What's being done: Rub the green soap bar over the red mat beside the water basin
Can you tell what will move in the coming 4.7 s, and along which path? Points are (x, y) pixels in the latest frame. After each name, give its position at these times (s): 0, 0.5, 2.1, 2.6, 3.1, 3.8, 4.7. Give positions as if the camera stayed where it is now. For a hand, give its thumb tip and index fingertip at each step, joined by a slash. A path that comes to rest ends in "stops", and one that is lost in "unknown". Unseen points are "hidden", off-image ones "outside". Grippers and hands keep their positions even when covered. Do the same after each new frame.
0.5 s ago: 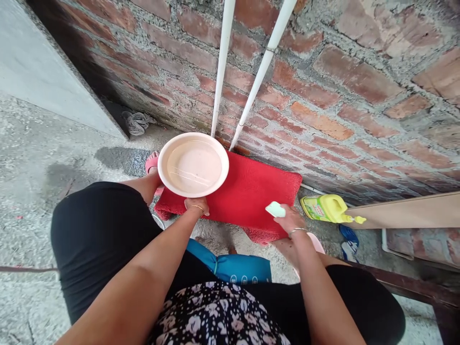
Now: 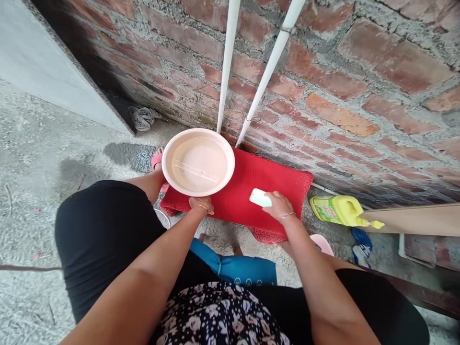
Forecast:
pale green soap bar: (261, 198) (264, 196) (315, 205) (247, 166) (311, 193) (285, 241) (220, 194)
right hand: (266, 209)/(265, 196) (268, 206)/(267, 194) (316, 211)/(316, 202) (251, 175)/(250, 165) (311, 200)/(314, 193) (298, 254)/(292, 241) (313, 245)/(308, 234)

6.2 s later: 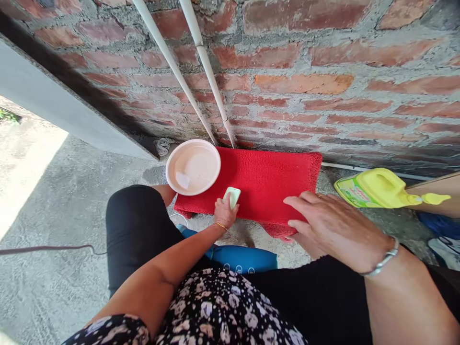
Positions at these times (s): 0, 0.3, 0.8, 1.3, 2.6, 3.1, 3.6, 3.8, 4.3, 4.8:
pale green soap bar: (231, 197) (260, 219) (255, 218) (243, 188) (277, 209) (254, 179) (234, 164) (250, 173) (231, 174) (239, 170)
left hand: (239, 206)/(230, 194) (256, 226)/(255, 210) (253, 227)/(251, 211) (248, 198)/(241, 186) (273, 214)/(273, 200) (258, 189)/(252, 178) (242, 170)/(234, 162) (254, 183)/(248, 172) (238, 184)/(229, 174) (243, 178)/(236, 168)
right hand: (293, 219)/(288, 208) (290, 217)/(285, 207) (288, 218)/(284, 210) (258, 261)/(253, 249) (267, 260)/(265, 256) (265, 259)/(261, 252) (254, 251)/(252, 248) (253, 246)/(251, 243) (252, 253)/(249, 244) (249, 255)/(248, 248)

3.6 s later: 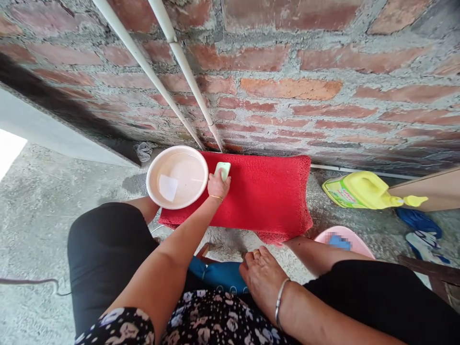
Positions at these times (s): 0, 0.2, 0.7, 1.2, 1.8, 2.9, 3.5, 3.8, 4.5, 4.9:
pale green soap bar: (222, 172) (240, 181) (220, 183) (228, 178) (237, 174) (226, 242) (225, 231) (233, 227) (252, 217) (269, 215)
left hand: (231, 178)/(222, 170) (245, 191)/(238, 180) (228, 193)/(218, 183) (233, 187)/(225, 175) (243, 184)/(233, 172) (219, 254)/(223, 241) (209, 245)/(215, 221) (192, 229)/(193, 218) (198, 217)/(191, 212) (199, 217)/(191, 212)
right hand: (247, 272)/(245, 268) (246, 268)/(244, 262) (245, 277)/(242, 265) (242, 279)/(241, 269) (255, 285)/(254, 275) (225, 257)/(226, 238) (223, 243)/(230, 230) unknown

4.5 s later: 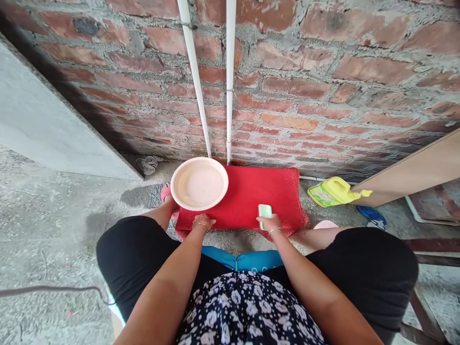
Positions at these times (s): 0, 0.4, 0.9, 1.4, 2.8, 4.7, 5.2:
pale green soap bar: (265, 215) (278, 212) (253, 214) (254, 210) (290, 213) (245, 203) (248, 200)
right hand: (258, 218)/(266, 216) (269, 216)/(279, 215) (254, 224)/(260, 215) (254, 220)/(262, 211) (278, 216)/(288, 213) (245, 213)/(250, 203) (246, 209)/(253, 198)

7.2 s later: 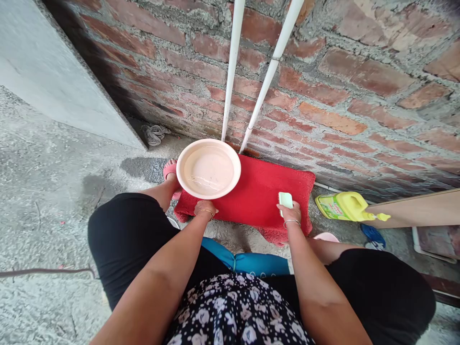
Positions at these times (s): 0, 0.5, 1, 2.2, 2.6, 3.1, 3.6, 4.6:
pale green soap bar: (285, 201) (248, 184) (291, 208) (268, 215) (234, 211) (247, 215) (249, 210) (230, 208)
left hand: (218, 211)/(208, 205) (218, 211)/(207, 205) (220, 211)/(211, 204) (227, 246)/(230, 235) (234, 262)/(237, 251) (190, 218)/(194, 208) (210, 195)/(213, 184) (219, 194)/(220, 185)
right hand: (278, 205)/(288, 202) (245, 193)/(253, 182) (283, 208)/(292, 209) (274, 227)/(272, 212) (239, 221)/(237, 206) (252, 226)/(250, 211) (253, 217)/(253, 204) (235, 216)/(233, 202)

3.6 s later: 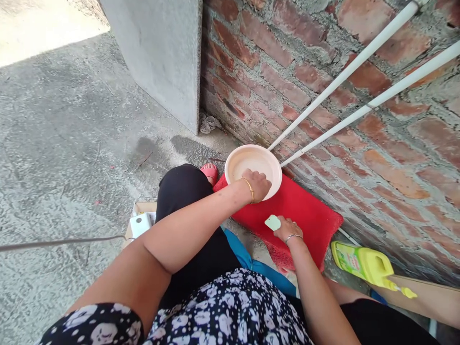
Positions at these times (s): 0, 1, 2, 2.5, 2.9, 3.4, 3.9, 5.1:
pale green soap bar: (273, 223) (258, 214) (295, 225) (272, 203) (295, 207) (306, 215) (283, 189) (338, 222)
left hand: (263, 195)/(264, 187) (270, 198)/(269, 190) (269, 200)/(268, 195) (265, 199)/(265, 194) (265, 201)/(262, 198) (267, 204)/(265, 203) (266, 203)/(265, 202) (266, 206)/(264, 206)
right hand: (277, 231)/(278, 219) (260, 223)/(261, 209) (299, 234)/(300, 221) (275, 211)/(276, 198) (298, 215)/(299, 203) (310, 223)/(310, 211) (284, 198)/(286, 184) (337, 224)/(339, 218)

